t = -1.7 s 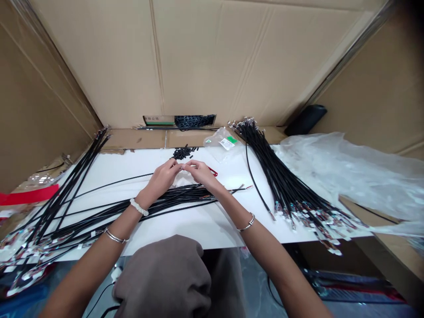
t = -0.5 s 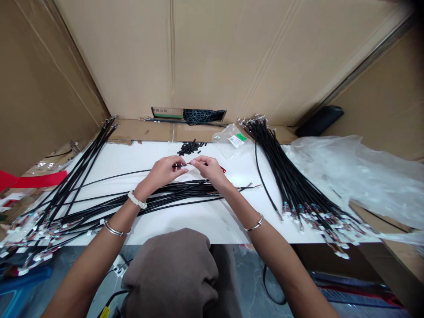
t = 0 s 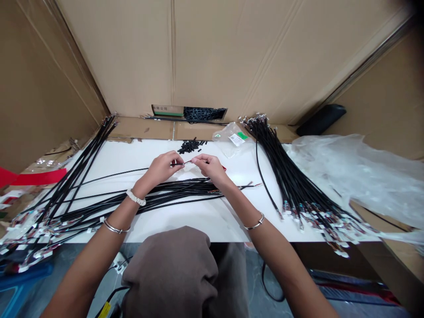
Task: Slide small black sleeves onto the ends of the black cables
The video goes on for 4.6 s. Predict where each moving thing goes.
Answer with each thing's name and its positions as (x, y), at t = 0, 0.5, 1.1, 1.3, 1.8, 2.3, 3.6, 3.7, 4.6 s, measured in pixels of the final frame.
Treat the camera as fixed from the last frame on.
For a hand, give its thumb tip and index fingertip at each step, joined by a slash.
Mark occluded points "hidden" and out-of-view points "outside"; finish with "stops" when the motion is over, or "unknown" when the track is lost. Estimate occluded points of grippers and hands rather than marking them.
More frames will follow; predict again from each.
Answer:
left hand: (183, 165)/(183, 166) (191, 164)/(189, 161) (194, 163)/(193, 163) (194, 163)/(194, 162) (195, 162)/(194, 163) (192, 160)/(192, 162) (192, 159)/(191, 162) (192, 160)/(191, 162) (191, 165)/(193, 159)

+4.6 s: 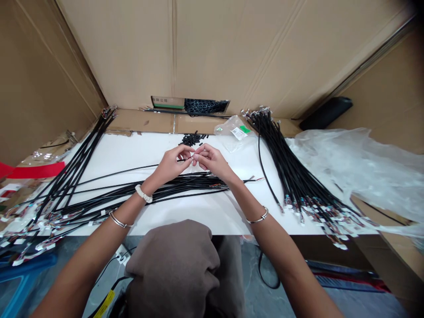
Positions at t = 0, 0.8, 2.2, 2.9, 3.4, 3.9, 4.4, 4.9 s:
black cable with stripped end: (117, 173) (109, 175) (101, 177) (101, 181) (102, 186) (103, 187) stops
small black sleeve: hidden (186, 160) (178, 151) (177, 150) (179, 150) (184, 151) (186, 154) (187, 154)
small red-handled cutter: hidden (221, 160) (216, 156) (218, 154) (217, 150) (198, 158) stops
left hand: (193, 158)/(196, 153) (187, 162)/(186, 165) (178, 154)/(175, 153) (176, 151)/(175, 155) (177, 153)/(176, 158) (179, 156)/(178, 160) (182, 158)/(180, 162) (181, 158)/(180, 163)
right hand: (193, 156)/(197, 156) (188, 158)/(191, 160) (220, 162)/(219, 155) (218, 156)/(219, 157) (213, 143)/(214, 151) (192, 160)/(200, 164) (190, 158)/(194, 162) (190, 158)/(194, 162)

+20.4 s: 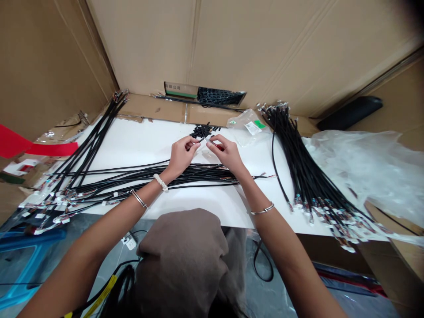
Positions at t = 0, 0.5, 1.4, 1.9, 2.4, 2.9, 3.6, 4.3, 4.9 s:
black cable with stripped end: (123, 168) (123, 167) (121, 167) (121, 166) (126, 166) (128, 163) (128, 160) (130, 151) (129, 160)
small black sleeve: (201, 140) (201, 140) (200, 140) (199, 139) (206, 145) (208, 148) (208, 149) (208, 151) (207, 152)
small red-handled cutter: (217, 146) (217, 146) (232, 139) (228, 144) (225, 143) hidden hidden hidden hidden
left hand: (199, 144)/(200, 145) (199, 145)/(200, 145) (197, 144)/(198, 145) (194, 141)/(197, 146) (201, 146)/(202, 152) (203, 148)/(204, 151) (204, 149)/(202, 153) (202, 150)/(203, 156) (204, 153)/(206, 157)
right hand: (207, 145)/(209, 145) (206, 144)/(208, 145) (223, 133)/(225, 136) (224, 143)/(227, 146) (227, 133)/(219, 138) (214, 147)/(213, 150) (212, 148)/(211, 151) (212, 150)/(209, 155) (211, 151)/(209, 156)

